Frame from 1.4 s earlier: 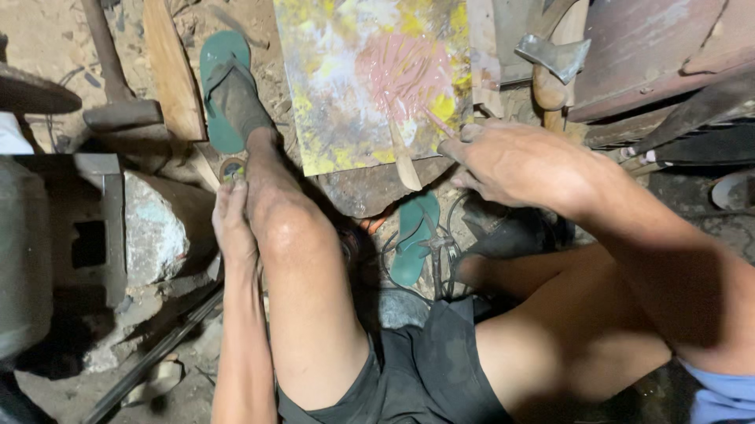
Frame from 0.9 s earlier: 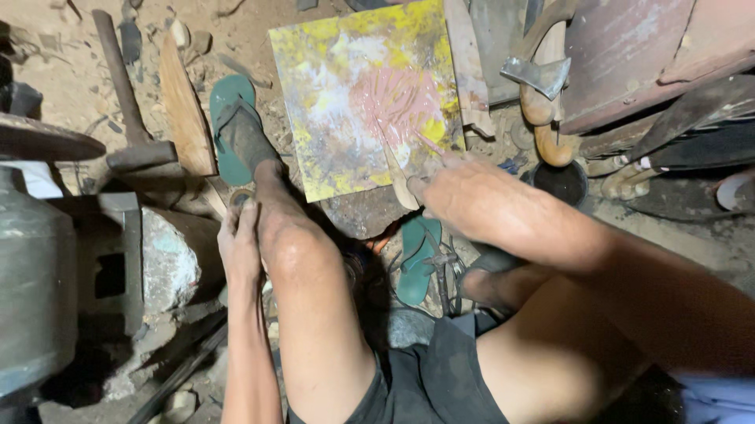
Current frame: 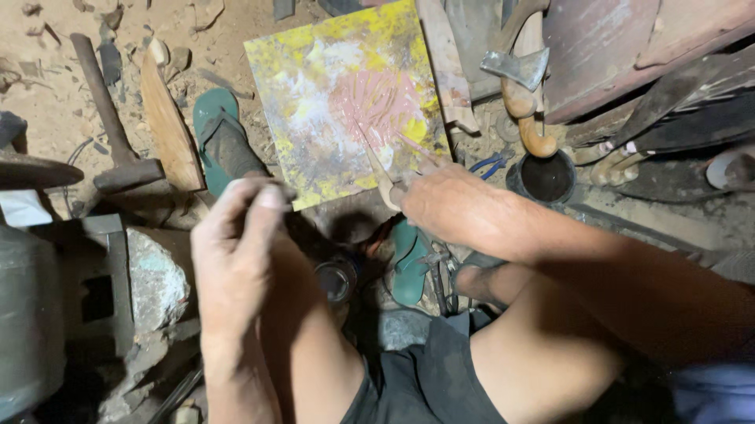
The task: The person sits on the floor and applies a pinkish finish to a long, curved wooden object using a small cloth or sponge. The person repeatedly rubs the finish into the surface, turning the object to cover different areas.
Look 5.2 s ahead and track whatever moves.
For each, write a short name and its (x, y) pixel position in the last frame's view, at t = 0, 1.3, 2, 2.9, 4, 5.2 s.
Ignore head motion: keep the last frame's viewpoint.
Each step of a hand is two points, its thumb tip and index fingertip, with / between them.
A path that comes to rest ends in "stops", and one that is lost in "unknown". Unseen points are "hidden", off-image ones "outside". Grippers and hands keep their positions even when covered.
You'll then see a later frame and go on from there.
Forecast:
left hand: (271, 205)/(280, 201) (400, 231)/(405, 218) (370, 197)/(406, 214) (326, 170)/(326, 157) (258, 196)/(313, 158) (335, 158)/(358, 163)
right hand: (414, 217)/(383, 177) (425, 291)/(410, 280) (401, 276)/(400, 273) (361, 242)/(350, 213) (288, 357)/(246, 251) (585, 189)/(577, 148)

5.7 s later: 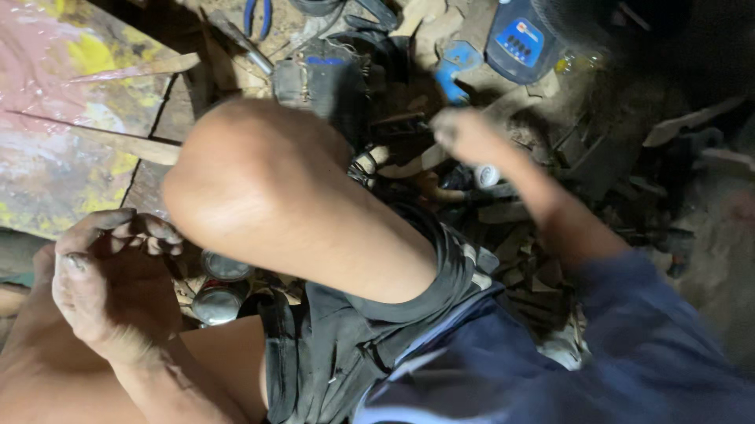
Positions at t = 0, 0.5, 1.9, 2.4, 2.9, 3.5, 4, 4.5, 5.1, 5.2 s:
left hand: (50, 264)/(100, 232) (30, 297)/(72, 266) outside outside outside outside outside outside outside outside
right hand: (432, 136)/(428, 123) (418, 174)/(402, 153) (123, 407)/(90, 357) outside outside (114, 399)/(5, 375) (145, 405)/(90, 366) (91, 115)/(72, 92) (89, 115)/(43, 99) (86, 114)/(44, 101)

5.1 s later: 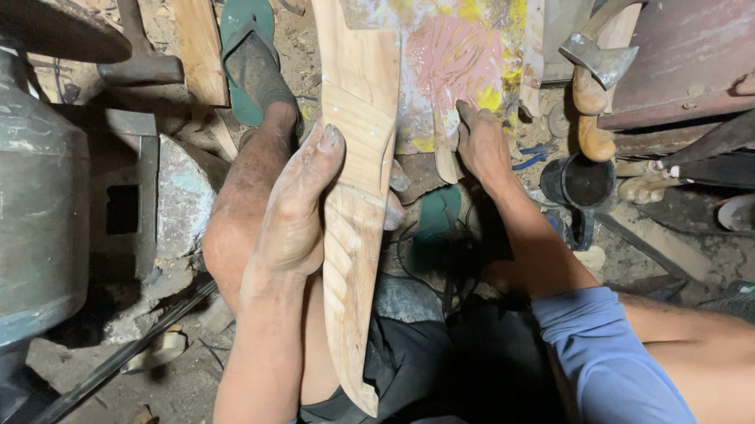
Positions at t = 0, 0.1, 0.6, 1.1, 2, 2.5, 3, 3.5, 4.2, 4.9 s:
long curved carved wooden sheath: (356, 200) (360, 200) (365, 199) (379, 208) (385, 210) (392, 216) (379, 212) (380, 207) (386, 205) (387, 212)
left hand: (328, 142)/(366, 124) (330, 135)/(321, 108) (345, 138)/(393, 124) (372, 154)/(407, 126) (374, 160)/(407, 125) (389, 164)/(418, 134) (372, 161)/(401, 127) (370, 158)/(401, 124) (367, 154)/(394, 113) (384, 159)/(405, 118)
right hand: (465, 127)/(460, 103) (466, 125)/(460, 104) (484, 123)/(482, 86) (453, 118)/(458, 85) (493, 92)/(523, 41) (485, 66)/(553, 13) (499, 105)/(495, 92) (460, 129)/(453, 110) (474, 127)/(470, 110) (450, 129)/(419, 95)

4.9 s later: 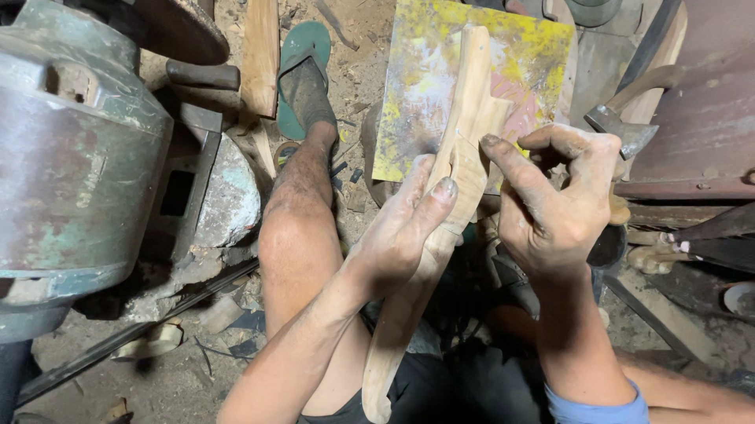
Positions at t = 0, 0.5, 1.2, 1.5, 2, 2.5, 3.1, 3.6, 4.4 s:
long curved carved wooden sheath: (439, 233) (439, 235) (440, 201) (428, 160) (491, 124) (443, 103) (431, 99) (429, 109) (435, 122)
left hand: (450, 185)/(467, 154) (444, 188)/(459, 164) (407, 171)/(446, 146) (351, 149)/(430, 107) (457, 170)/(480, 140) (404, 126)/(451, 113) (385, 125)/(445, 116) (391, 130)/(435, 134) (393, 133)/(442, 143)
right hand: (509, 170)/(494, 137) (537, 180)/(524, 154) (518, 191)/(554, 132) (432, 247)/(504, 144) (555, 127)/(611, 49) (500, 171)/(486, 145) (508, 165)/(504, 144) (441, 234)/(415, 219) (433, 245)/(412, 243)

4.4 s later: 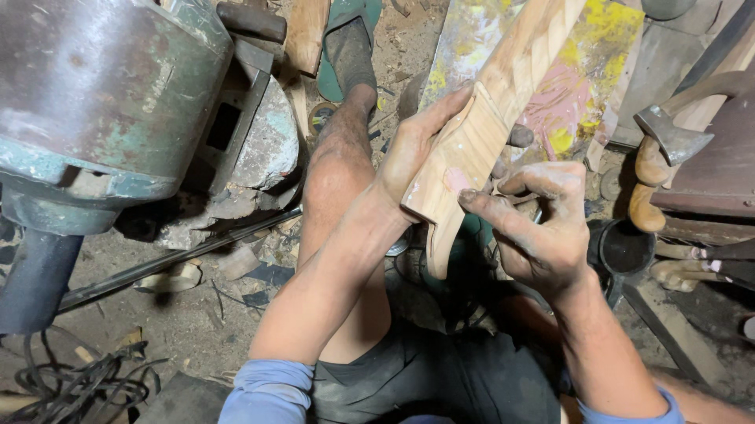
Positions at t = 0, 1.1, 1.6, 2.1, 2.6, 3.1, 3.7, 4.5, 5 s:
long curved carved wooden sheath: (510, 80) (507, 78) (508, 71) (505, 72) (492, 55) (500, 58) (505, 31) (407, 96) (407, 102)
left hand: (462, 88)/(511, 104) (460, 92)/(508, 108) (456, 84)/(507, 97) (458, 88)/(509, 100) (440, 82)/(492, 84) (445, 86)/(498, 74) (445, 77)/(495, 56) (473, 98)/(455, 60) (475, 93)/(457, 59)
right hand: (484, 208)/(468, 199) (485, 206)/(462, 190) (492, 214)/(485, 195) (477, 208)/(456, 185) (512, 220)/(499, 200) (502, 213)/(489, 188) (516, 195)/(556, 142) (578, 141)/(594, 110) (536, 135)/(539, 126)

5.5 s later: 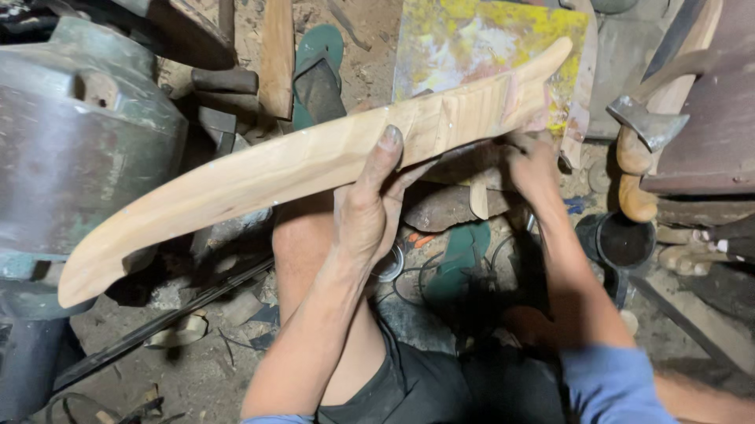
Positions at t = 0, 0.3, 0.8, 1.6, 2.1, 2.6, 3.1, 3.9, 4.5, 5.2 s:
long curved carved wooden sheath: (324, 157) (313, 177) (301, 197) (295, 203) (291, 207) (291, 202) (308, 195) (275, 195) (276, 208) (264, 202)
left hand: (388, 138)/(388, 101) (403, 148)/(391, 110) (410, 163)/(396, 121) (417, 167)/(403, 132) (410, 169)/(391, 126) (400, 158)/(385, 122) (391, 155)/(376, 136) (384, 146)/(377, 116) (398, 166)/(377, 134) (381, 153)/(375, 132)
right hand: (506, 147)/(504, 129) (504, 175)/(498, 147) (475, 155)/(462, 128) (490, 166)/(480, 133) (466, 187)/(446, 154) (464, 221)/(445, 191) (513, 146)/(499, 121) (507, 157)/(502, 135) (476, 153)/(453, 132) (451, 208)/(424, 172)

